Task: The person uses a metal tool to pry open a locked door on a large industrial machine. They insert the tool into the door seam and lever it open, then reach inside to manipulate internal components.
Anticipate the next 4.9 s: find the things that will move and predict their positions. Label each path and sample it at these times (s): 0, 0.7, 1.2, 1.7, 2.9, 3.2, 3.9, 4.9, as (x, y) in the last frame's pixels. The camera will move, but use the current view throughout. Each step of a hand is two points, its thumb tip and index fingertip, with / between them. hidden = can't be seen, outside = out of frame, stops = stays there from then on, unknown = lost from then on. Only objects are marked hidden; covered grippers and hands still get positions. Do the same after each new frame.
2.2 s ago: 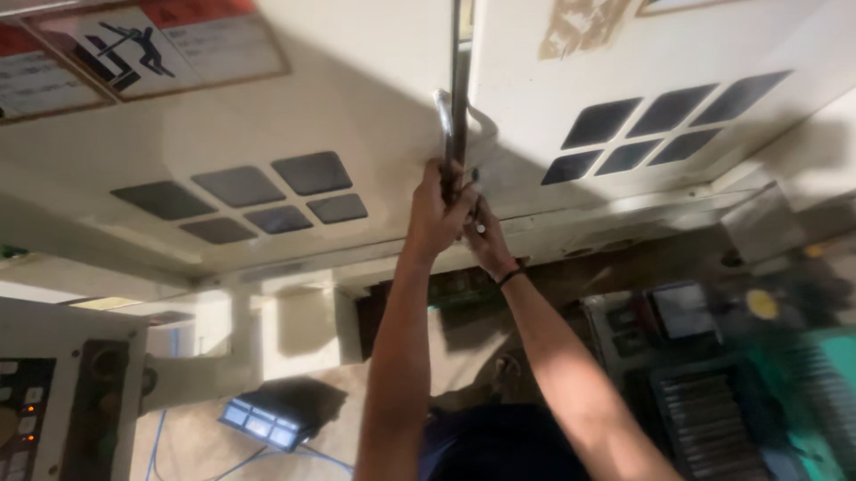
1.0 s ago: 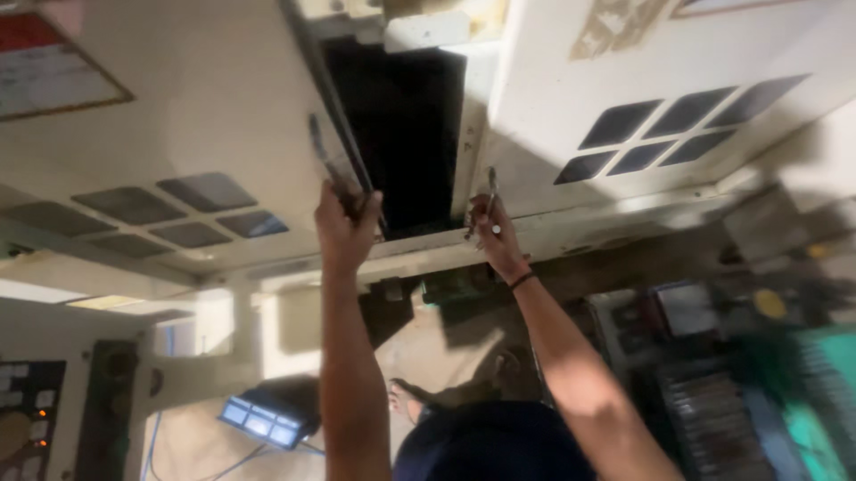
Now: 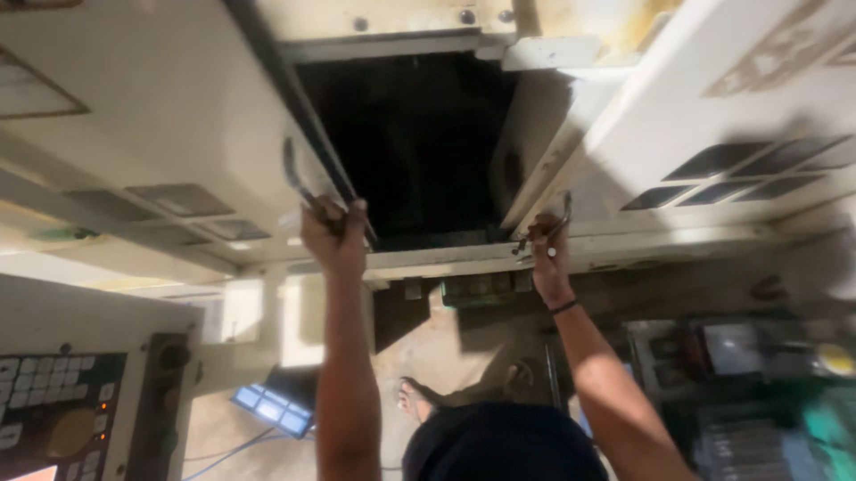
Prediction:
cream sliding door with red warning labels: (120, 158) (279, 148) (355, 136) stops
left hand: (359, 200)/(339, 212) (508, 206)/(484, 205) (570, 219)/(553, 193) stops

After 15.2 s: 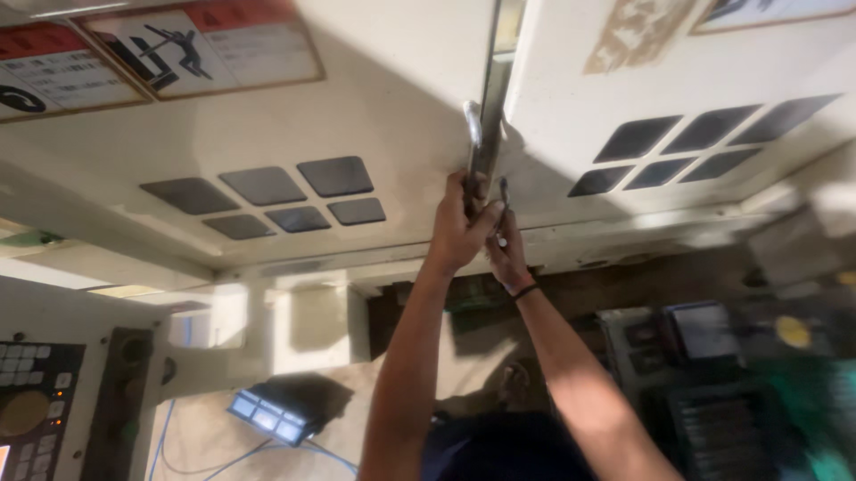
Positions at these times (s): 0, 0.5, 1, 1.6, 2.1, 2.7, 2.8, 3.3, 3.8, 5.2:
cream sliding door with red warning labels: (276, 132) (273, 133) (229, 138) (155, 153) (88, 156) (11, 164) (7, 170) outside outside outside
cream sliding door with torn sticker: (679, 103) (679, 103) (678, 105) (633, 102) (609, 96) (447, 149) stops
steel rod with shiny end: (502, 239) (500, 239) (501, 239) (501, 242) (519, 249) (461, 319) (429, 298) (340, 162) (322, 127) (323, 132)
steel rod with shiny end: hidden hidden hidden hidden hidden (271, 87) (271, 87) (271, 87) (271, 87) (312, 91)
left hand: (497, 204)/(476, 175) (489, 200)/(472, 180) (453, 201)/(436, 184) (380, 200)/(360, 203) (317, 202)/(298, 210) (226, 206)/(208, 221) (217, 206)/(201, 220) (202, 211)/(172, 220) (208, 219)/(178, 224) (200, 215)/(182, 228)
right hand: (487, 230)/(492, 208) (486, 228)/(486, 211) (488, 228)/(484, 209) (491, 231)/(485, 211) (508, 240)/(502, 217) (484, 285)/(471, 297) (449, 274)/(442, 279) (330, 139)/(329, 151) (313, 100)/(309, 105) (335, 94)/(318, 90)

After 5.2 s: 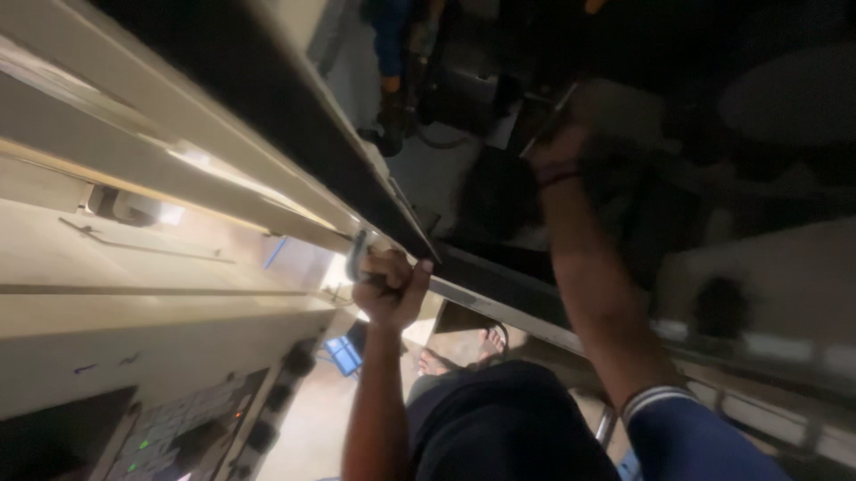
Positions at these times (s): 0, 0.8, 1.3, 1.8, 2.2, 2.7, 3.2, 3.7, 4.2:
cream sliding door with red warning labels: (201, 134) (189, 95) (232, 97) (281, 115) (278, 107) (312, 122) (334, 139) (295, 157) (503, 213)
steel rod with shiny end: (538, 139) (536, 95) (536, 100) (541, 95) (541, 98) hidden hidden hidden hidden
steel rod with shiny end: (564, 100) (571, 118) (556, 132) (571, 128) (562, 131) (564, 129) (570, 253) (576, 369) outside
left hand: (422, 261)/(402, 274) (425, 263)/(399, 278) (424, 260)/(400, 264) (423, 259)/(399, 282) (423, 260)/(399, 280) (425, 261)/(403, 278) (432, 257)/(405, 279) (443, 259)/(423, 269) (659, 395)/(644, 377)
right hand: (578, 102)/(561, 89) (568, 95)/(554, 97) (547, 109)/(548, 110) (553, 99)/(553, 101) (556, 105)/(558, 99) (553, 109)/(559, 97) (565, 89)/(566, 92) (563, 357)/(565, 360) outside

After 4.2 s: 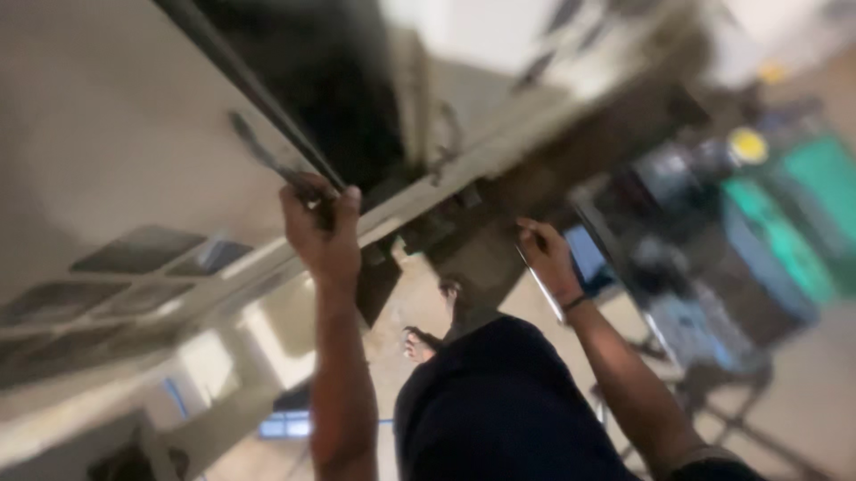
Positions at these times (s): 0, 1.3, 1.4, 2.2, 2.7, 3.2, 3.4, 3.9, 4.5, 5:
cream sliding door with red warning labels: (120, 194) (313, 177) stops
steel rod with shiny end: (523, 251) (550, 242) (567, 242) (592, 251) (590, 254) (539, 243) (521, 249) (527, 241) (601, 238) (607, 249)
dark U-shaped snap gauge: hidden (624, 228) (624, 232) (626, 231) (604, 256) (629, 220) (626, 213) (634, 212) stops
dark U-shaped snap gauge: hidden (620, 194) (620, 194) (620, 194) (620, 194) (620, 194) (620, 194) (595, 201) (603, 252) (608, 255)
left hand: (349, 188)/(321, 188) (550, 252)/(542, 247) (566, 248)/(556, 240) (588, 249)/(583, 254) (613, 252)/(589, 251) (558, 248)/(537, 252) (537, 255)/(514, 262) (538, 246)/(520, 251) (593, 240)/(595, 234) (597, 248)/(604, 240)
right hand: (524, 234)/(519, 228) (599, 248)/(603, 233) (601, 250)/(609, 237) (603, 246)/(598, 238) (598, 256)/(592, 250) (619, 232)/(632, 227) (614, 231)/(635, 225) (577, 214)/(587, 210) (597, 251)/(591, 241) (592, 258)/(595, 241)

